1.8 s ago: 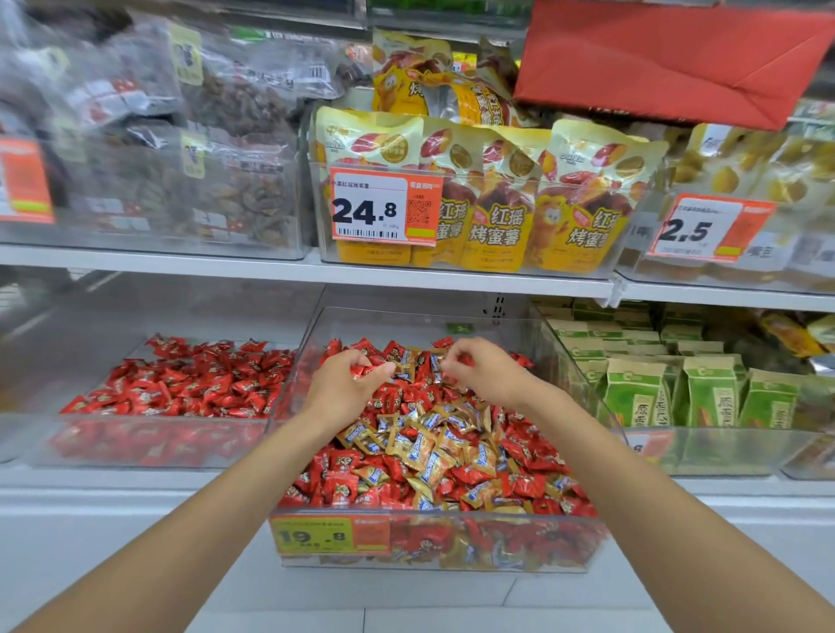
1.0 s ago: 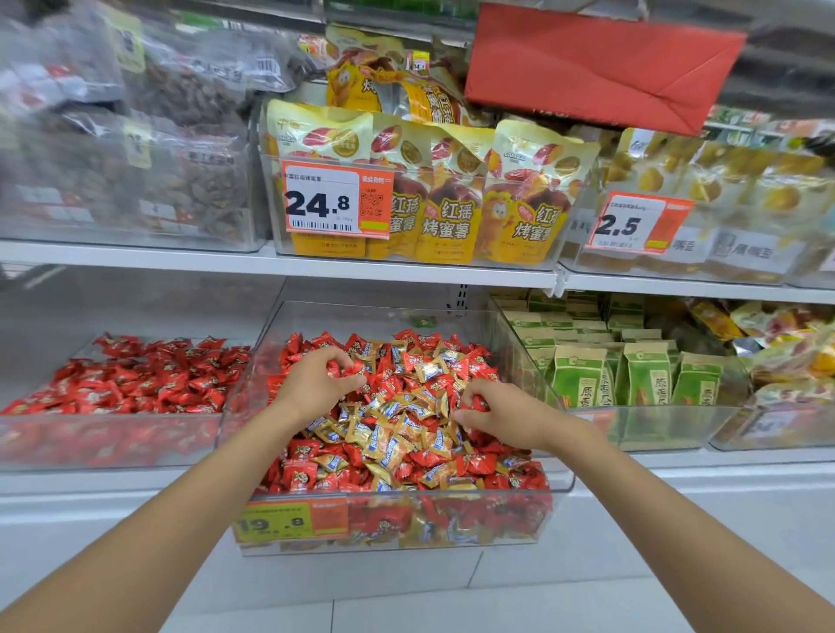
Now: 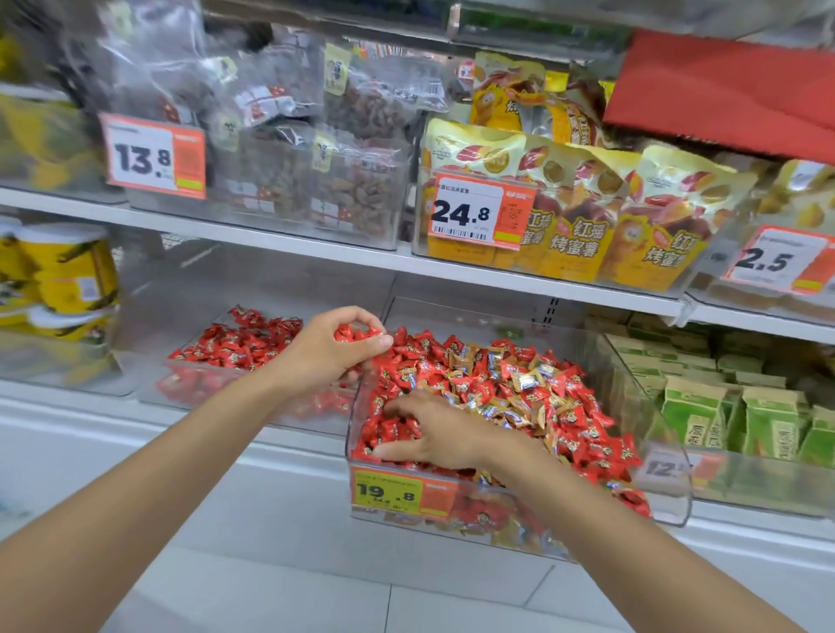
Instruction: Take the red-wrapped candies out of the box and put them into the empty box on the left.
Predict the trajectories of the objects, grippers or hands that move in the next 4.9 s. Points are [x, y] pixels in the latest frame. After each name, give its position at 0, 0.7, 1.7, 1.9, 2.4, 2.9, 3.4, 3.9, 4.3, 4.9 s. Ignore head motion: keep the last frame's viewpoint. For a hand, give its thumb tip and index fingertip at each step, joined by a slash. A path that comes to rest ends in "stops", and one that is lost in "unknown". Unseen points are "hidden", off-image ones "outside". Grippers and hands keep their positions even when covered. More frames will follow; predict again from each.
handful of red-wrapped candies: [356, 335] [380, 335] [485, 386] [481, 388] [460, 360] [298, 315] hidden hidden hidden hidden
handful of red-wrapped candies: [402, 428] [458, 384] [592, 388] [586, 389] [561, 378] [418, 328] hidden hidden hidden hidden
left hand: [394, 338]/[386, 339] [408, 340]/[415, 326] [502, 398]/[494, 371] [494, 399]/[490, 386] [474, 360]/[466, 361] [311, 313]/[300, 320] [247, 315]/[250, 302] [342, 331]/[354, 320] [482, 365]/[487, 358] [495, 400]/[502, 386]
right hand: [375, 451]/[383, 410] [430, 402]/[429, 390] [561, 393]/[566, 387] [556, 394]/[561, 386] [528, 381]/[537, 376] [384, 337]/[396, 330] [267, 311]/[298, 292] [404, 335]/[398, 331] [549, 396]/[539, 386] [554, 492]/[537, 434]

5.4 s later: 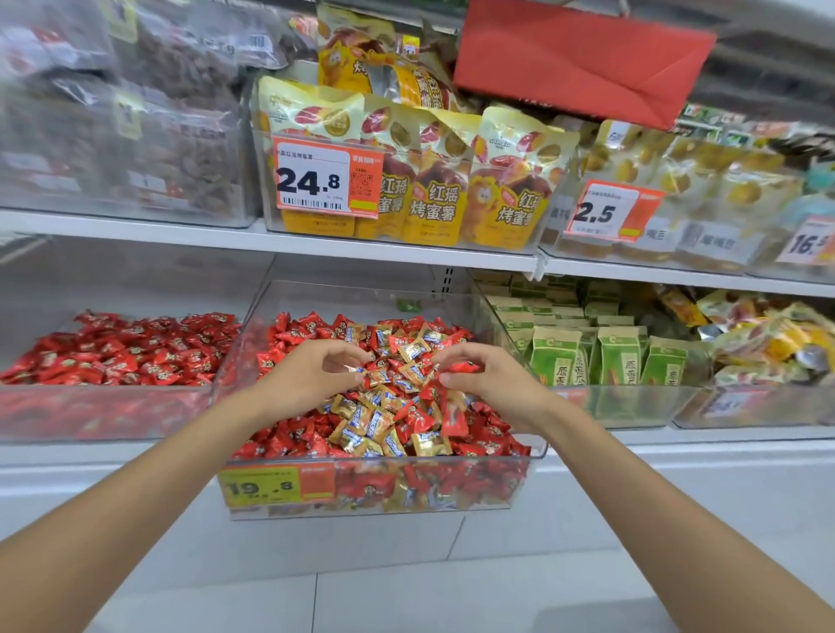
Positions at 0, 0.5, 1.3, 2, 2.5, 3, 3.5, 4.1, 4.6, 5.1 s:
handful of red-wrapped candies: hidden [403, 392] [383, 369] [385, 401] [350, 360] [349, 357] [357, 362] [356, 356] [311, 339] [318, 360]
handful of red-wrapped candies: [459, 371] [479, 379] [465, 398] [467, 391] [466, 371] [456, 379] [434, 403] [448, 359] [443, 358] [444, 366]
left hand: [366, 373]/[375, 357] [419, 404]/[412, 393] [405, 377]/[389, 367] [398, 412]/[388, 415] [374, 368]/[359, 371] [373, 358]/[371, 359] [368, 365]/[367, 363] [364, 373]/[365, 346] [304, 344]/[317, 333] [331, 365]/[310, 380]
right hand: [438, 375]/[430, 365] [476, 350]/[457, 354] [439, 420]/[449, 414] [434, 403]/[455, 410] [446, 382]/[448, 380] [421, 388]/[427, 393] [415, 426]/[415, 409] [428, 366]/[429, 363] [416, 358]/[436, 370] [415, 369]/[425, 377]

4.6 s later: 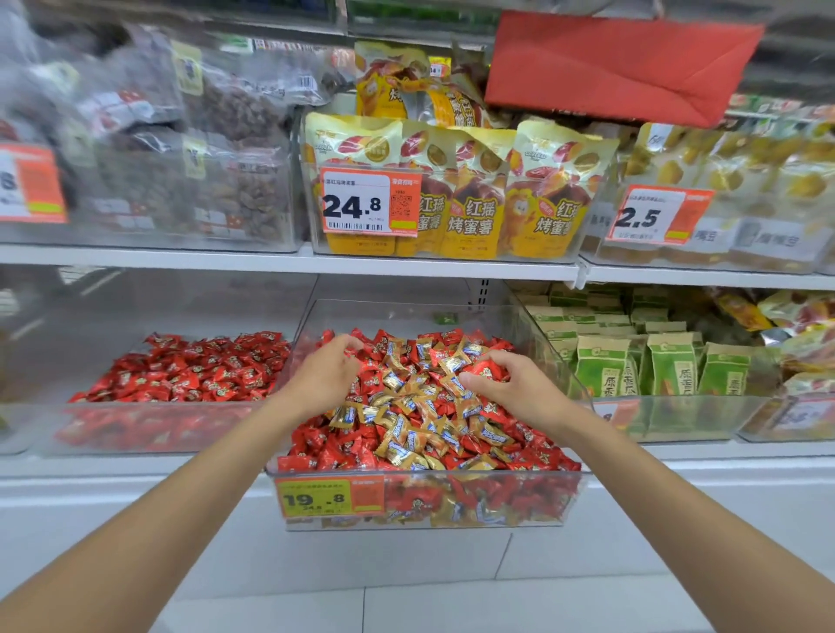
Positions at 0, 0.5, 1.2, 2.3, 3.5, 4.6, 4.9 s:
handful of red-wrapped candies: [356, 355] [363, 376] [280, 326] [357, 353] [137, 318] hidden hidden
handful of red-wrapped candies: [485, 371] [487, 379] [398, 341] [433, 343] [249, 327] hidden hidden
left hand: [350, 360]/[361, 349] [375, 380]/[356, 394] [320, 318]/[299, 326] [380, 354]/[386, 347] [166, 322]/[158, 324] [387, 367]/[356, 333] [393, 385]/[383, 377]
right hand: [459, 372]/[479, 383] [458, 383]/[468, 390] [378, 340]/[382, 347] [417, 359]/[410, 338] [235, 347]/[225, 330] [459, 359]/[450, 360] [469, 365]/[458, 365]

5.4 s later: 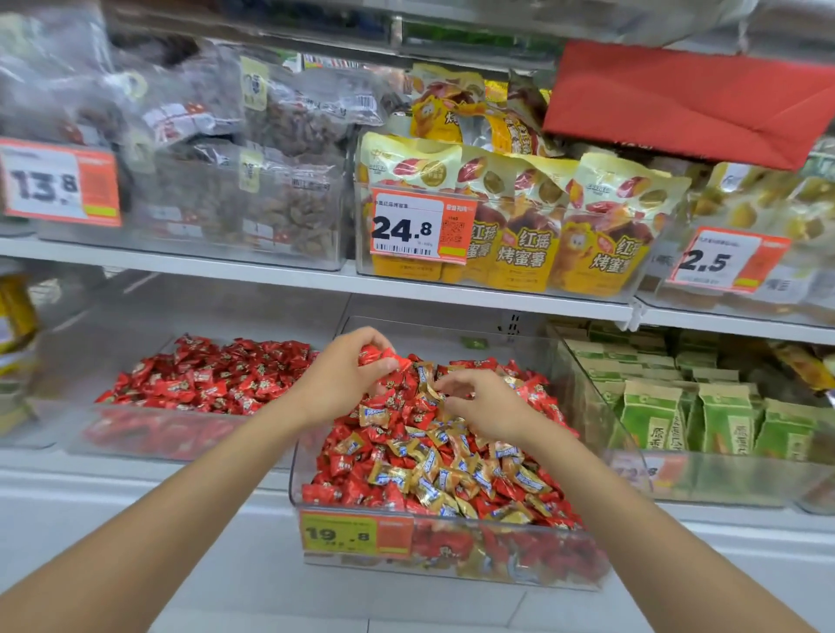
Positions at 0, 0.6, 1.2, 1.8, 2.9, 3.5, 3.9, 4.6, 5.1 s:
handful of red-wrapped candies: [380, 358] [291, 354] [285, 361] [287, 366] hidden [400, 402] [417, 403] [391, 435] [402, 436]
handful of red-wrapped candies: hidden [406, 378] [385, 388] [358, 411] [500, 397] [527, 385] [529, 401] [536, 414] [504, 446]
left hand: [397, 357]/[394, 359] [316, 341]/[309, 355] [310, 347]/[303, 361] [312, 354]/[307, 366] [386, 461]/[381, 425] [421, 418]/[401, 405] [432, 417]/[444, 380] [429, 473]/[410, 441] [418, 460]/[429, 431]
right hand: [443, 394]/[430, 383] [387, 382]/[401, 375] [368, 403]/[373, 382] [329, 426]/[339, 407] [476, 399]/[469, 394] [505, 383]/[494, 383] [510, 408]/[500, 402] [517, 415]/[513, 429] [479, 467]/[479, 436]

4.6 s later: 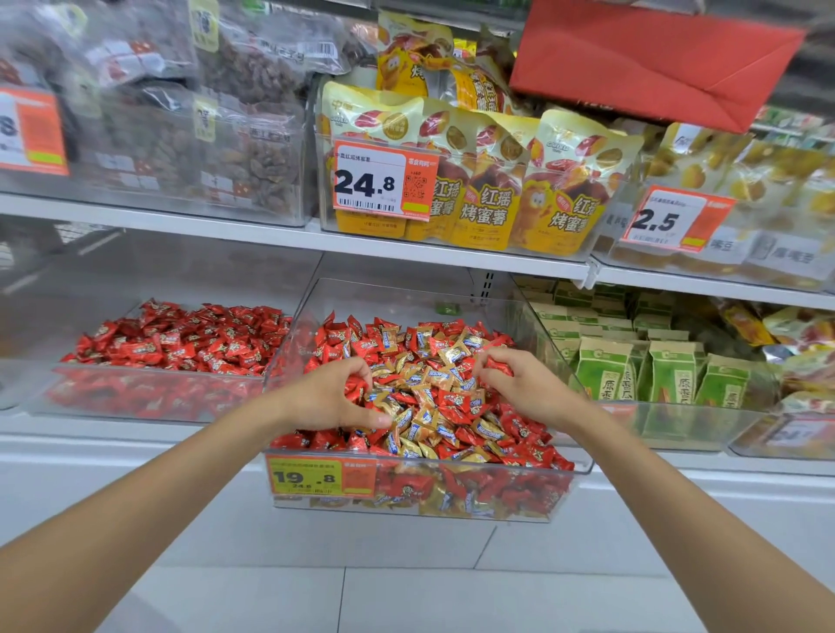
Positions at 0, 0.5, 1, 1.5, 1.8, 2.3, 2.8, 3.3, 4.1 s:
handful of red-wrapped candies: [356, 388] [368, 390] [359, 361] [341, 339] [274, 317] [118, 302] hidden hidden hidden
handful of red-wrapped candies: [496, 367] [466, 399] [480, 357] [444, 332] [403, 325] [215, 285] hidden hidden hidden
left hand: [392, 421]/[375, 394] [383, 412]/[394, 386] [383, 371]/[381, 361] [378, 353]/[357, 343] [307, 328]/[295, 318] [157, 308]/[145, 283] [251, 322]/[255, 299] [391, 432]/[388, 389] [363, 353]/[376, 347]
right hand: [478, 369]/[474, 381] [442, 418]/[444, 391] [458, 366]/[461, 356] [421, 342]/[422, 329] [378, 334]/[383, 323] [191, 297]/[203, 283] [349, 321]/[338, 314] [472, 376]/[460, 372] [445, 383]/[449, 382]

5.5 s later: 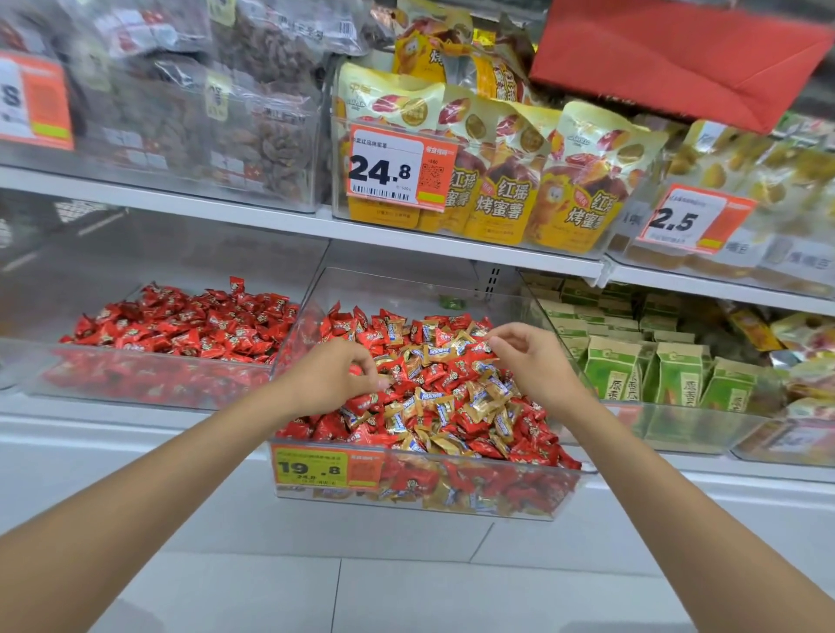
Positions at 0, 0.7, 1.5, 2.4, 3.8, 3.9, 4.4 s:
handful of red-wrapped candies: [359, 369] [378, 351] [388, 353] [361, 411] [138, 273] hidden hidden
handful of red-wrapped candies: hidden [461, 364] [493, 387] [442, 406] [229, 277] [221, 298] hidden
left hand: [392, 385]/[374, 393] [401, 363]/[392, 356] [413, 360]/[408, 364] [388, 445]/[392, 441] [153, 273]/[154, 278] [152, 285]/[161, 285] [311, 329]/[309, 305]
right hand: [489, 337]/[481, 339] [447, 373]/[445, 364] [470, 401]/[458, 399] [428, 421]/[421, 391] [203, 296]/[214, 264] [201, 319]/[218, 269] [315, 430]/[300, 399]

